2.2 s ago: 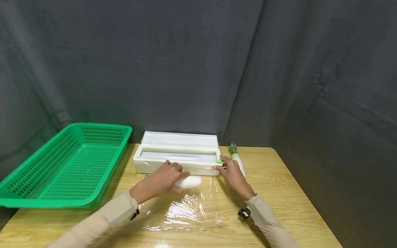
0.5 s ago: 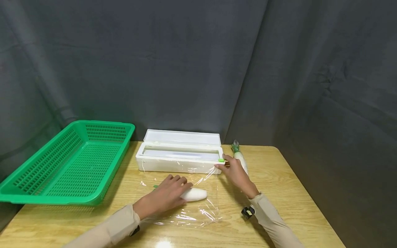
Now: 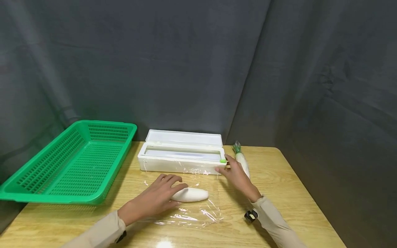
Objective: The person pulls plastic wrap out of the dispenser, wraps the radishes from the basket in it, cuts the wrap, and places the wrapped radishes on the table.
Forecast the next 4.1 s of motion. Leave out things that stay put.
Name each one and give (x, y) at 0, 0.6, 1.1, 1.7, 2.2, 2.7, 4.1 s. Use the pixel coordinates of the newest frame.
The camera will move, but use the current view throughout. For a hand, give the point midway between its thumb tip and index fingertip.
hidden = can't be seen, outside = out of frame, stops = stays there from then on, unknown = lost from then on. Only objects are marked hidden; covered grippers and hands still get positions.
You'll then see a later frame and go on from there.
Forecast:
clear plastic wrap sheet: (184, 207) (184, 207) (184, 207) (181, 205) (182, 195) (182, 190) (181, 187)
left hand: (185, 199) (167, 216) (157, 226) (146, 221) (146, 209) (150, 193) (171, 198)
right hand: (223, 161) (209, 180) (211, 218) (220, 225) (222, 216) (221, 198) (205, 194)

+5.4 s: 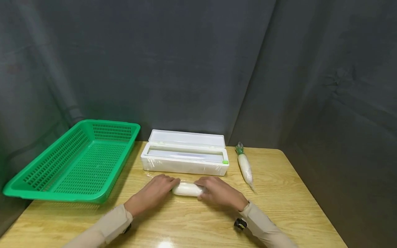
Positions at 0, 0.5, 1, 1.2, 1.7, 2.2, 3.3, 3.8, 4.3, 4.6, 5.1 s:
white radish with green top: (185, 189) (184, 188) (184, 187) (186, 185) (188, 183) (189, 182) (190, 181) (185, 181) stops
left hand: (173, 187) (173, 188) (176, 188) (181, 187) (183, 186) (182, 185) (183, 183) (181, 183) (159, 180) (154, 182) (162, 181)
right hand: (198, 194) (193, 192) (192, 189) (192, 189) (200, 185) (212, 187) (216, 185) (197, 183) stops

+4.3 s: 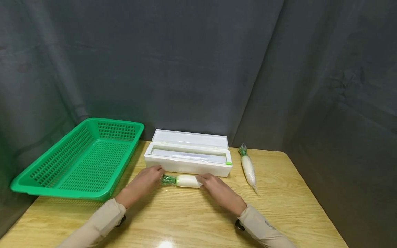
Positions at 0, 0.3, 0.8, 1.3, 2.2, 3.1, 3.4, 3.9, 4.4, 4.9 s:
white radish with green top: (188, 181) (188, 181) (187, 181) (188, 182) (189, 183) (192, 183) (193, 182) (194, 182) stops
clear plastic wrap sheet: (188, 180) (188, 180) (188, 179) (188, 180) (189, 181) (193, 181) (194, 181) stops
left hand: (161, 180) (157, 181) (164, 181) (164, 183) (174, 183) (186, 184) (186, 183) (185, 182) (185, 184) (188, 185)
right hand: (200, 186) (200, 186) (200, 186) (202, 189) (200, 187) (199, 184) (204, 188) (215, 169) (224, 163) (225, 164)

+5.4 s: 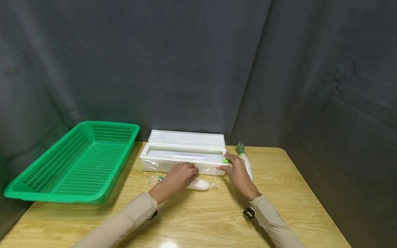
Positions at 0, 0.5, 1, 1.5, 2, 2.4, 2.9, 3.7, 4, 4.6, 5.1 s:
small green slide cutter: (226, 161) (226, 161) (226, 161) (224, 162) (219, 161) (201, 160) (197, 160) (170, 157) (161, 157) (153, 155) (150, 154)
left hand: (199, 178) (223, 165) (229, 161) (226, 165) (223, 164) (206, 162) (201, 161) (173, 158) (163, 157) (154, 154) (156, 155)

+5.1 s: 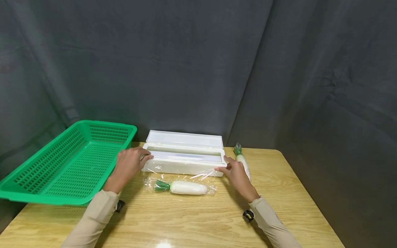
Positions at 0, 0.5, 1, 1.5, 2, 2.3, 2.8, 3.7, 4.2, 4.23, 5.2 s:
white radish with green top: (184, 187) (184, 187) (184, 187) (184, 187) (185, 190) (185, 189) (185, 188) (185, 192) stops
clear plastic wrap sheet: (184, 183) (184, 183) (184, 183) (184, 183) (187, 183) (187, 184) (187, 184) (187, 188) stops
left hand: (151, 157) (146, 155) (153, 153) (172, 170) (184, 189) (184, 191) (183, 188) (183, 193) stops
right hand: (222, 163) (223, 163) (222, 162) (216, 163) (195, 185) (194, 190) (194, 189) (194, 196) (195, 200) stops

